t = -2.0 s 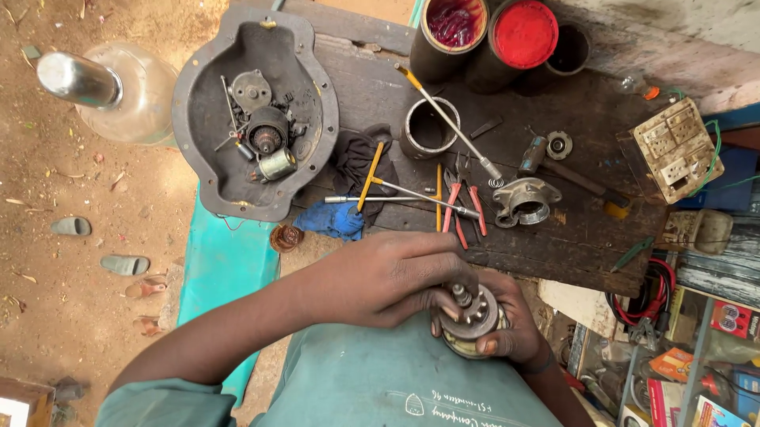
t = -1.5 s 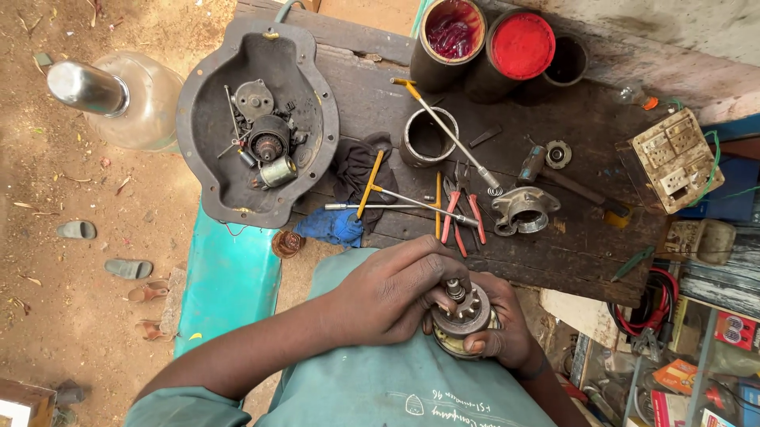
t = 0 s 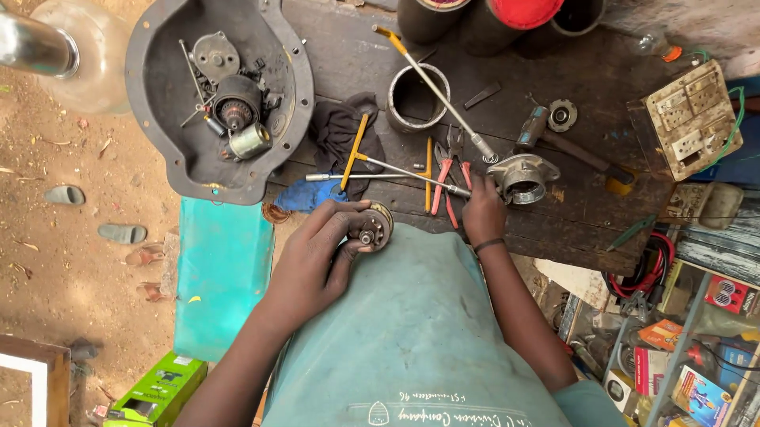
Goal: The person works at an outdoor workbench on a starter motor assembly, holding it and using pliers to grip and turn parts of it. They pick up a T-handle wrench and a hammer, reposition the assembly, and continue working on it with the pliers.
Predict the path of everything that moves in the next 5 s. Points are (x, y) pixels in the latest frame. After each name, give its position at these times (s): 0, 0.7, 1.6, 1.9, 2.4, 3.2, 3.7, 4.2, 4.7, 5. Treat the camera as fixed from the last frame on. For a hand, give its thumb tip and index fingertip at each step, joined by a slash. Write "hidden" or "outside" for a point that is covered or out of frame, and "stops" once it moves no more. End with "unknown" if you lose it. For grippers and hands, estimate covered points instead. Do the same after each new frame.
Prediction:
starter motor drive gear assembly: (369, 229) (347, 259) (309, 287) (347, 249) (366, 239) (346, 294) (378, 281) (373, 264) (364, 284) (364, 290)
left hand: (358, 246)/(364, 224) (339, 259)/(336, 239) (307, 288)/(315, 262) (314, 268)/(321, 239) (322, 263)/(320, 234) (348, 286)/(354, 262) (396, 257)/(413, 242) (390, 317)/(388, 226) (376, 310)/(392, 254) (378, 291)/(404, 267)
right hand: (478, 194)/(476, 172) (477, 183)/(479, 178) (418, 212)/(421, 196) (386, 269)/(352, 240) (388, 235)/(371, 196) (361, 301)/(355, 260) (398, 281)/(397, 259) (401, 254)/(410, 238) (386, 277)/(401, 254) (384, 284)/(394, 258)

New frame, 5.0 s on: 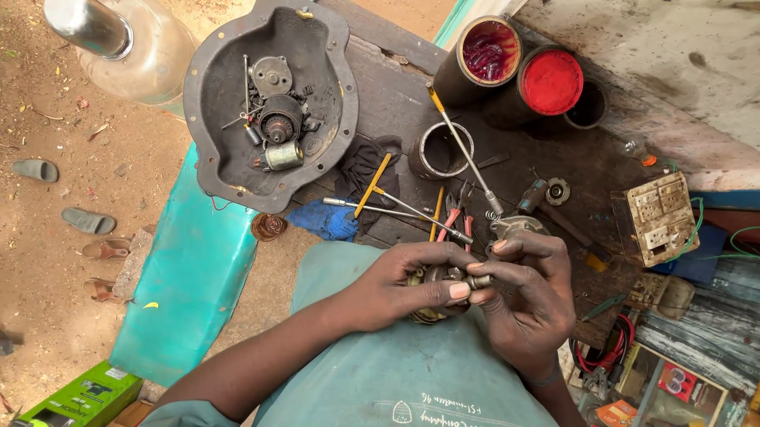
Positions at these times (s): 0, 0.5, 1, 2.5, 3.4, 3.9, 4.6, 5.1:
starter motor drive gear assembly: (442, 292) (432, 286) (423, 303) (395, 313) (388, 325) (384, 329) (389, 329) (398, 335)
pink-handled combination pliers: (458, 215) (458, 215) (469, 214) (503, 344) (481, 346) (479, 348) (452, 336) (458, 336)
left hand: (462, 293)/(476, 279) (443, 276)/(459, 268) (440, 287)/(451, 290) (412, 288)/(425, 289) (404, 304)/(427, 288) (407, 311)/(429, 292) (402, 302)/(428, 281) (415, 308)/(442, 285)
right hand: (466, 288)/(476, 267) (541, 233)/(525, 234) (464, 237)/(473, 237) (531, 394)/(532, 394) (528, 418)/(526, 386) (519, 420)/(503, 367) (480, 391)/(469, 346) (484, 369)/(484, 339)

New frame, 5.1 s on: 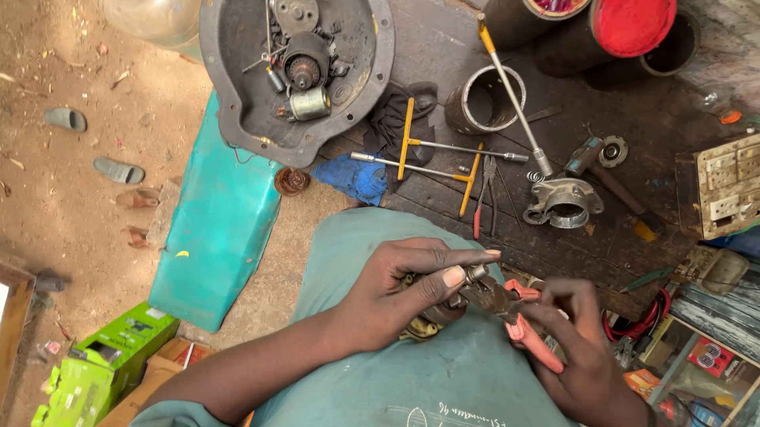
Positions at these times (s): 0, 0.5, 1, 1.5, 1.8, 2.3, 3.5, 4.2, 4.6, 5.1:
starter motor drive gear assembly: (439, 305) (443, 300) (441, 297) (437, 296) (433, 288) (422, 308) (435, 293) (421, 301) stops
pink-handled combination pliers: (511, 311) (502, 310) (503, 302) (511, 287) (493, 290) (488, 290) (482, 272) (491, 262) (486, 268) (479, 270)
left hand: (461, 278)/(489, 252) (463, 334)/(466, 297) (456, 339)/(465, 289) (454, 349)/(446, 305) (456, 322)/(438, 299) (436, 286)/(445, 298) (445, 353)/(458, 251) (426, 293)/(462, 240) (424, 303)/(460, 234) (430, 301)/(451, 245)
right hand: (521, 338)/(523, 308) (518, 340)/(499, 299) (515, 337)/(501, 291) (540, 313)/(508, 278) (483, 317)/(480, 280) (493, 311)/(483, 277) (481, 288)/(461, 265) (525, 271)/(493, 244) (504, 282)/(481, 261) (475, 281)/(465, 256)

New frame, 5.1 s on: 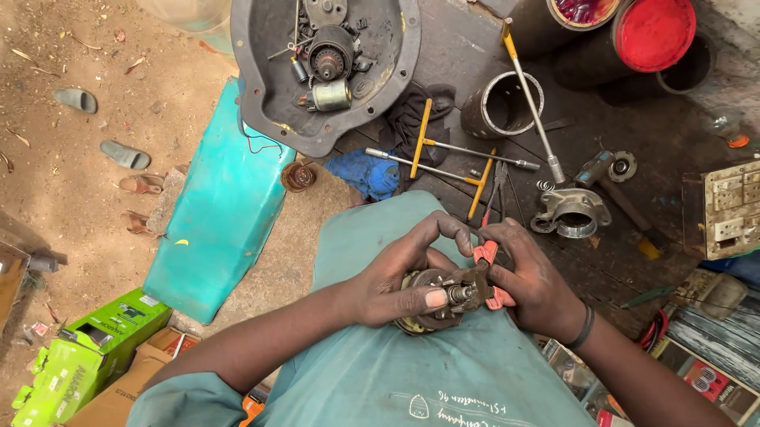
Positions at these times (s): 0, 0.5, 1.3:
left hand: (442, 297)/(464, 248) (436, 304)/(466, 258) (436, 376)/(457, 271)
right hand: (480, 289)/(473, 263) (532, 286)/(497, 266) (482, 304)/(470, 273)

